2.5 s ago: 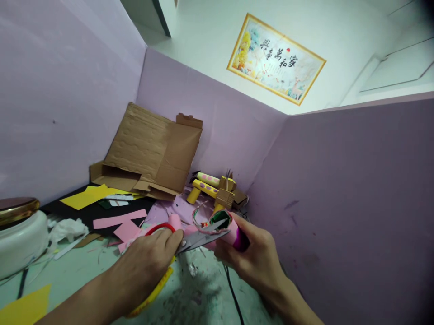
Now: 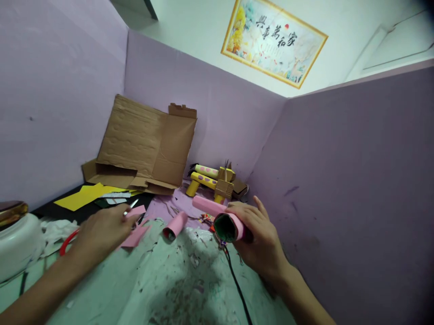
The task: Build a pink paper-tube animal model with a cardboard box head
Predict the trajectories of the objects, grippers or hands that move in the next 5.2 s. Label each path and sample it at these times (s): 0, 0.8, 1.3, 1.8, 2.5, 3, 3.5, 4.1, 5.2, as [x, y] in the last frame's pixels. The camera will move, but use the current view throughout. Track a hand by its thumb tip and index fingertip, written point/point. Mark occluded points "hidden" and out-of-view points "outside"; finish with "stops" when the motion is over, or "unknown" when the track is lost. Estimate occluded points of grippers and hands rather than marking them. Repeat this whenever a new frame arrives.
pink tube animal with cardboard box head: [229, 222] [220, 198] [236, 212] [237, 218] [232, 229] [227, 241] [223, 253] [221, 241] [213, 239]
short pink paper tube: [175, 227] [175, 227] [175, 227] [178, 225] [179, 228] [180, 236] [181, 232] [176, 248] [173, 246]
right hand: [233, 228]/[226, 214] [238, 231]/[235, 217] [223, 227]/[223, 216] [222, 233]/[226, 224] [238, 265]/[226, 238] unknown

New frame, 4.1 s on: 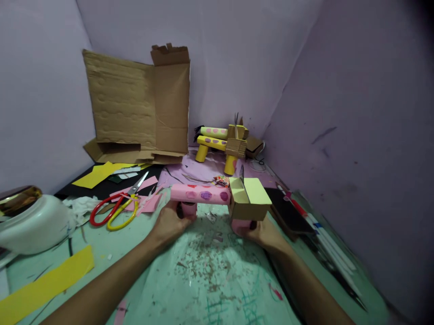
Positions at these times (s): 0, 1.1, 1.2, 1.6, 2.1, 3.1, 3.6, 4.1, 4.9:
right hand: [237, 229]/[232, 214] [231, 229]/[226, 211] [231, 228]/[226, 207] [233, 222]/[231, 210] [238, 223]/[238, 203] [275, 207]/[276, 190] [269, 218]/[270, 191] [261, 228]/[258, 194] [242, 221]/[242, 208]

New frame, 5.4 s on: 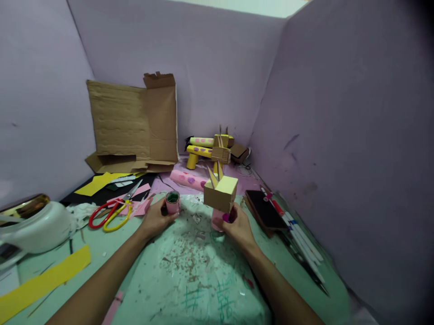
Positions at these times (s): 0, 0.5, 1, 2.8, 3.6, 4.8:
pink tube animal with cardboard box head: [214, 192] [208, 206] [206, 208] [224, 183] [209, 183] [212, 191]
short pink paper tube: [172, 203] [179, 205] [177, 203] [183, 200] hidden [179, 198]
left hand: [178, 213]/[178, 202] [179, 212]/[181, 201] [179, 212]/[181, 199] [186, 194]/[179, 187] [218, 189]/[209, 168] [215, 211]/[207, 178]
right hand: [215, 219]/[223, 208] [206, 233]/[212, 213] [204, 235]/[207, 220] [220, 207]/[221, 196] [210, 216]/[210, 202] [214, 209]/[217, 183]

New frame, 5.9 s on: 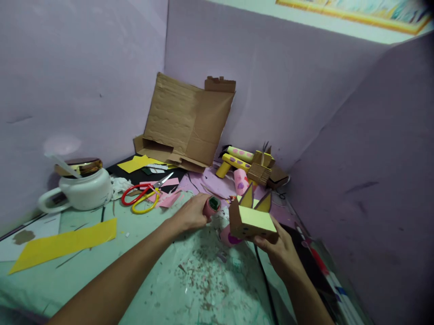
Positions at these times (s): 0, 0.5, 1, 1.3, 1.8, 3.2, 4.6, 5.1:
pink tube animal with cardboard box head: [250, 219] [251, 227] [244, 221] [242, 220] [240, 218] [245, 217] hidden hidden
short pink paper tube: [211, 208] [215, 200] [216, 197] [216, 196] [216, 195] [217, 196] hidden hidden
left hand: [209, 218]/[215, 209] [216, 210]/[219, 200] [220, 207]/[221, 197] [221, 203]/[221, 195] [222, 200]/[221, 194] [221, 203]/[220, 193] unknown
right hand: [255, 235]/[255, 209] [258, 247]/[251, 221] [251, 235]/[241, 210] [250, 233]/[242, 210] [252, 235]/[246, 205] [276, 221]/[284, 218] [307, 222]/[315, 218] [308, 218]/[308, 214]

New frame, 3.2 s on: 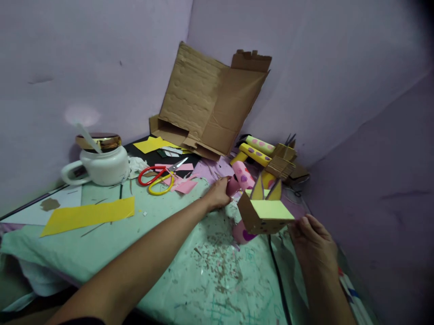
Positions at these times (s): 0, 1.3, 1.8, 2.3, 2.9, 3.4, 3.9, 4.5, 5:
pink tube animal with cardboard box head: [259, 210] hidden hidden [249, 204] [269, 203] [238, 205] [242, 200] stops
short pink paper tube: [233, 186] hidden hidden hidden [236, 182] [214, 199] [212, 201] stops
right hand: [298, 219]/[306, 217] [334, 224]/[343, 221] [344, 221]/[340, 217] [247, 222]/[293, 205] [290, 218]/[288, 203] [259, 205]/[248, 199] [248, 241]/[245, 227] [250, 246]/[246, 232] [303, 303]/[311, 314]

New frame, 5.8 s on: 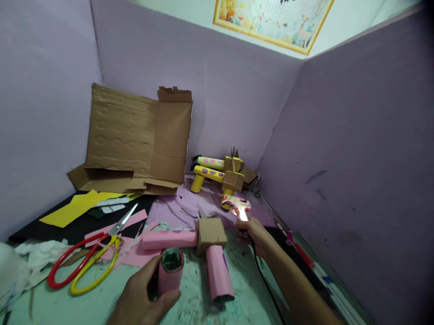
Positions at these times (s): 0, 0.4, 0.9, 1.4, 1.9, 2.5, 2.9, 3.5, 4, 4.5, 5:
short pink paper tube: [170, 271] [185, 255] [184, 264] [182, 257] [173, 245] [180, 253] [175, 258] [197, 286] [201, 283] [214, 324] [176, 263]
colorful patterned glue gun: [237, 207] [271, 215] [254, 229] [255, 228] [255, 224] [237, 259] [259, 230] [251, 242] [242, 250] [234, 266] [244, 253]
left hand: [178, 285]/[175, 259] [191, 266]/[187, 241] [186, 270]/[185, 247] [183, 263]/[178, 241] [180, 256]/[169, 234] [185, 261]/[183, 241] [184, 270]/[175, 244] [203, 301]/[203, 250] [210, 308]/[205, 262] outside/[238, 320] [185, 283]/[185, 254]
right hand: [231, 219]/[234, 221] [267, 231]/[262, 244] [253, 252]/[246, 250] [252, 251]/[241, 235] [254, 248]/[241, 233] [238, 288]/[230, 274] [253, 248]/[250, 258] [236, 271]/[230, 243] [227, 294]/[226, 250] outside/[215, 285] [244, 284]/[231, 280]

